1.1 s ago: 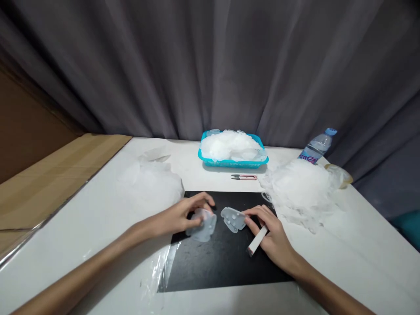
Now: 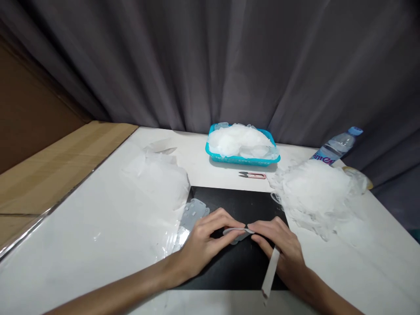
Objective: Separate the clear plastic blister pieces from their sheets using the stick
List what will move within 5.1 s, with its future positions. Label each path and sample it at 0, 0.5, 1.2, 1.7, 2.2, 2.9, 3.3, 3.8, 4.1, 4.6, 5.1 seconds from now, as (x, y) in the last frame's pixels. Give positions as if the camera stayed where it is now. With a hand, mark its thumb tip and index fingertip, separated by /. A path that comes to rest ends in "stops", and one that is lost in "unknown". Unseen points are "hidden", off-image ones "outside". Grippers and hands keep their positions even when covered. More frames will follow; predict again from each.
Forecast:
white flat stick: (270, 272) (275, 272) (278, 256) (296, 228) (279, 280) (279, 274) (274, 277) (271, 283) (270, 285) (269, 297) (270, 274)
small clear blister piece: (238, 234) (244, 240) (250, 224) (261, 208) (243, 237) (240, 233) (240, 233) (243, 232) (244, 232) (245, 238) (244, 231)
left hand: (240, 233)/(245, 230) (242, 242)/(250, 237) (234, 223)/(232, 215) (225, 233)/(227, 207) (246, 235)/(246, 237) (248, 223)/(239, 223) (249, 224)/(240, 223) (252, 227)/(246, 231) (254, 228)/(247, 231) (254, 230)/(251, 237) (253, 223)/(248, 229)
right hand: (256, 234)/(249, 227) (257, 236)/(252, 230) (263, 224)/(261, 227) (275, 210)/(268, 212) (259, 238)/(252, 238) (264, 236)/(253, 220) (260, 242)/(251, 235) (257, 245)/(251, 242) (256, 244)/(251, 245) (254, 250)/(251, 250) (263, 239)/(261, 244)

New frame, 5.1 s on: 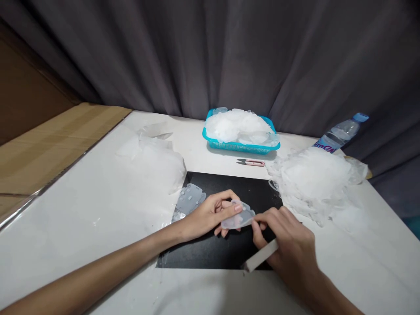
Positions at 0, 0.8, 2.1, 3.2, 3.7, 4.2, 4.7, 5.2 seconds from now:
white flat stick: (262, 255) (260, 250) (286, 247) (289, 245) (368, 182) (252, 271) (264, 282) (250, 272)
small clear blister piece: (238, 215) (238, 215) (246, 221) (252, 217) hidden hidden hidden hidden
small clear blister piece: (190, 199) (190, 199) (190, 199) (190, 199) (193, 200) (215, 230) (227, 243) (218, 245)
left hand: (247, 207)/(242, 213) (245, 215)/(238, 204) (246, 228)/(245, 200) (231, 214)/(238, 213) (193, 199)/(196, 188) (212, 232)/(222, 234) (216, 246)/(232, 246) (227, 242)/(231, 227)
right hand: (256, 222)/(254, 228) (258, 218)/(255, 225) (262, 218)/(258, 195) (270, 210)/(265, 211) (353, 165)/(381, 158) (233, 238)/(230, 219) (241, 242)/(236, 240) (236, 242)/(235, 243)

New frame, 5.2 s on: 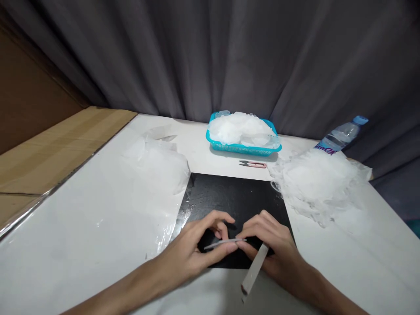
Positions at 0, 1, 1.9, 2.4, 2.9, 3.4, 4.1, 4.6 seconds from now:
white flat stick: (255, 270) (265, 273) (338, 201) (191, 188) (214, 171) (241, 160) (279, 143) (370, 119)
large clear blister sheet: (157, 163) (157, 163) (150, 160) (129, 155) (115, 125) (128, 208) (209, 184) (209, 220)
small clear blister piece: (224, 243) (233, 242) hidden hidden hidden hidden hidden hidden
left hand: (232, 240)/(236, 226) (226, 237)/(234, 241) (149, 167)/(151, 169) (129, 102)/(130, 121) (75, 30)/(101, 95) (162, 61)/(200, 103) (183, 154)/(201, 135) (155, 155)/(161, 163)
right hand: (241, 241)/(240, 242) (249, 239)/(245, 238) (328, 176)/(336, 168) (176, 176)/(190, 149) (210, 127)/(188, 107) unknown

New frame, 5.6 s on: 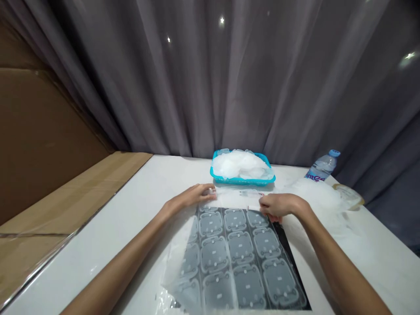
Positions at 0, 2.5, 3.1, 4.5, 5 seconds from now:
pink-handled thread snips: hidden (277, 309) outside outside outside
large clear blister sheet: (233, 254) (231, 269) (241, 263) (236, 264) (231, 265)
left hand: (219, 196)/(216, 195) outside/(194, 266) (197, 302)/(194, 294) outside/(208, 314) outside
right hand: (263, 214)/(268, 220) (283, 297)/(263, 279) outside outside outside

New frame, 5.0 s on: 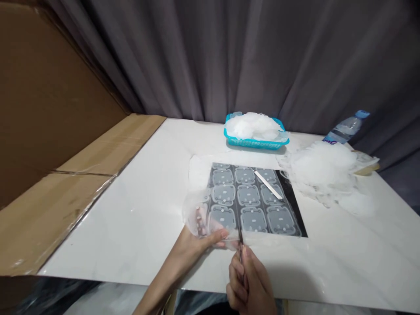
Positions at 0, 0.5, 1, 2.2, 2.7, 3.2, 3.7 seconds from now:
pink-handled thread snips: (241, 248) (243, 241) (240, 235) (235, 220) (232, 208) (231, 194) (227, 185)
large clear blister sheet: (240, 199) (241, 200) (239, 199) (234, 199) (231, 202) (227, 200) (220, 204)
left hand: (232, 229)/(222, 230) (228, 225)/(216, 224) (225, 224)/(215, 225) (223, 230)/(211, 236) (220, 235)/(209, 239) (218, 236)/(211, 233) (210, 242)/(204, 221)
right hand: (246, 246)/(234, 265) (244, 232)/(239, 257) (244, 227)/(240, 250) (239, 210)/(228, 212) (234, 195)/(230, 206) (232, 187)/(228, 192) (226, 179)/(222, 187)

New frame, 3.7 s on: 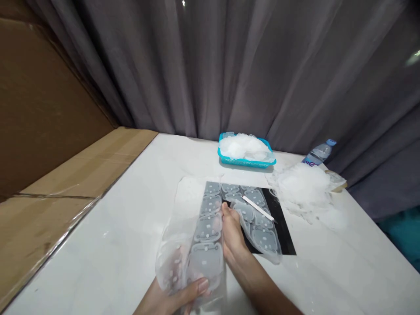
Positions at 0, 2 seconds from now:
pink-handled thread snips: (223, 206) (217, 188)
large clear blister sheet: (218, 227) (206, 233)
left hand: (212, 272)/(200, 246) (202, 279)/(191, 254)
right hand: (223, 200)/(218, 208) (217, 181)/(218, 195)

